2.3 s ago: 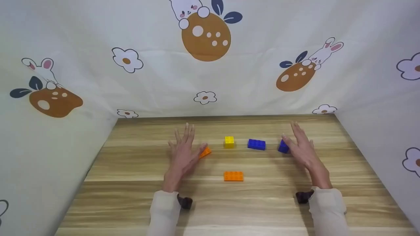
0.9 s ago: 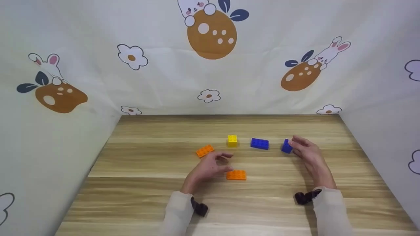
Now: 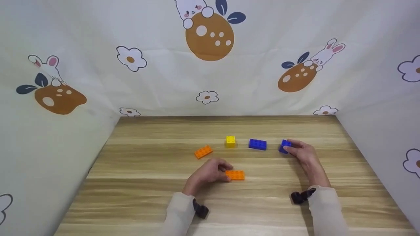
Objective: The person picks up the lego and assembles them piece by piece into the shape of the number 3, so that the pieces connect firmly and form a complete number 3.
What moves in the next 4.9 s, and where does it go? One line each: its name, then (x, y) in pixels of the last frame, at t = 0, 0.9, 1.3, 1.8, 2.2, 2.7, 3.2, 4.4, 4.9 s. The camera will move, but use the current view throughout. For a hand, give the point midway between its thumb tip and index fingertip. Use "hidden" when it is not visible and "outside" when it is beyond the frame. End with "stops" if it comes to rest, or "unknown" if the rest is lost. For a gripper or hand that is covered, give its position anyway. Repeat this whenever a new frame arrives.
small blue square brick: (285, 147) (274, 138) (268, 139) (257, 143) (247, 150) (242, 159) (240, 166) stops
right hand: (282, 145) (273, 137) (266, 138) (255, 144) (245, 151) (240, 160) (239, 167) (239, 170) (239, 170)

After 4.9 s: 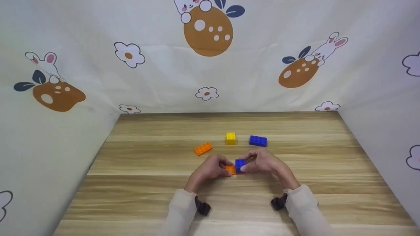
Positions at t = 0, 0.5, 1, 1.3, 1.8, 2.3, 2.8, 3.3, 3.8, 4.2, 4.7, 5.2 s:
right hand: (239, 167) (239, 167) (239, 166) (241, 160) (253, 140) (258, 134) (258, 139) (258, 142) (257, 142) (256, 139) (254, 136) (251, 141)

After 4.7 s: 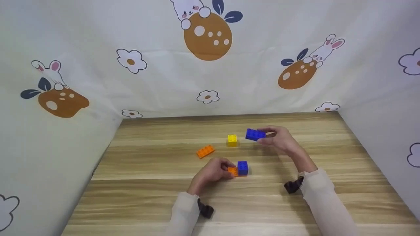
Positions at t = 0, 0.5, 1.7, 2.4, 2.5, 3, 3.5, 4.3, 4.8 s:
long blue brick: (256, 135) (252, 143) (242, 155) (238, 161) stops
right hand: (255, 138) (252, 143) (244, 158) (241, 164) stops

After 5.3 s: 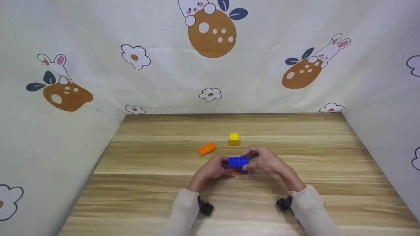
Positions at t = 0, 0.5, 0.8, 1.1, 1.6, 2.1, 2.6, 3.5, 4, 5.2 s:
left hand: (233, 173) (233, 173) (232, 173) (230, 171) (225, 156) (226, 141) (227, 139) (231, 139) (230, 140) (234, 145)

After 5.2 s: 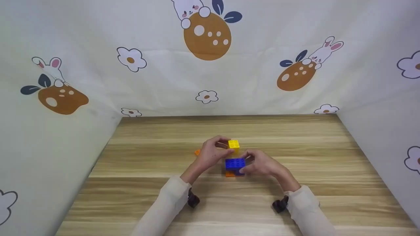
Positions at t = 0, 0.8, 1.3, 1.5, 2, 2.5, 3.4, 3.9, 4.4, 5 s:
yellow square brick: (234, 147) (239, 156) (241, 158) stops
left hand: (230, 147) (236, 155) (237, 158) (237, 158) (238, 160) (238, 160) (237, 160) (238, 160) (228, 151) (205, 144)

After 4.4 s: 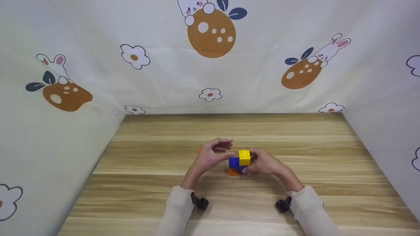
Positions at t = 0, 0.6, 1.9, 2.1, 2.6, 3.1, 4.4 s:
flat orange brick: (199, 150) (199, 150) (199, 150) (206, 149) (206, 149) (206, 148) (215, 141)
left hand: (231, 149) (208, 142) (201, 151) (202, 152) (201, 152) (202, 151) (211, 141)

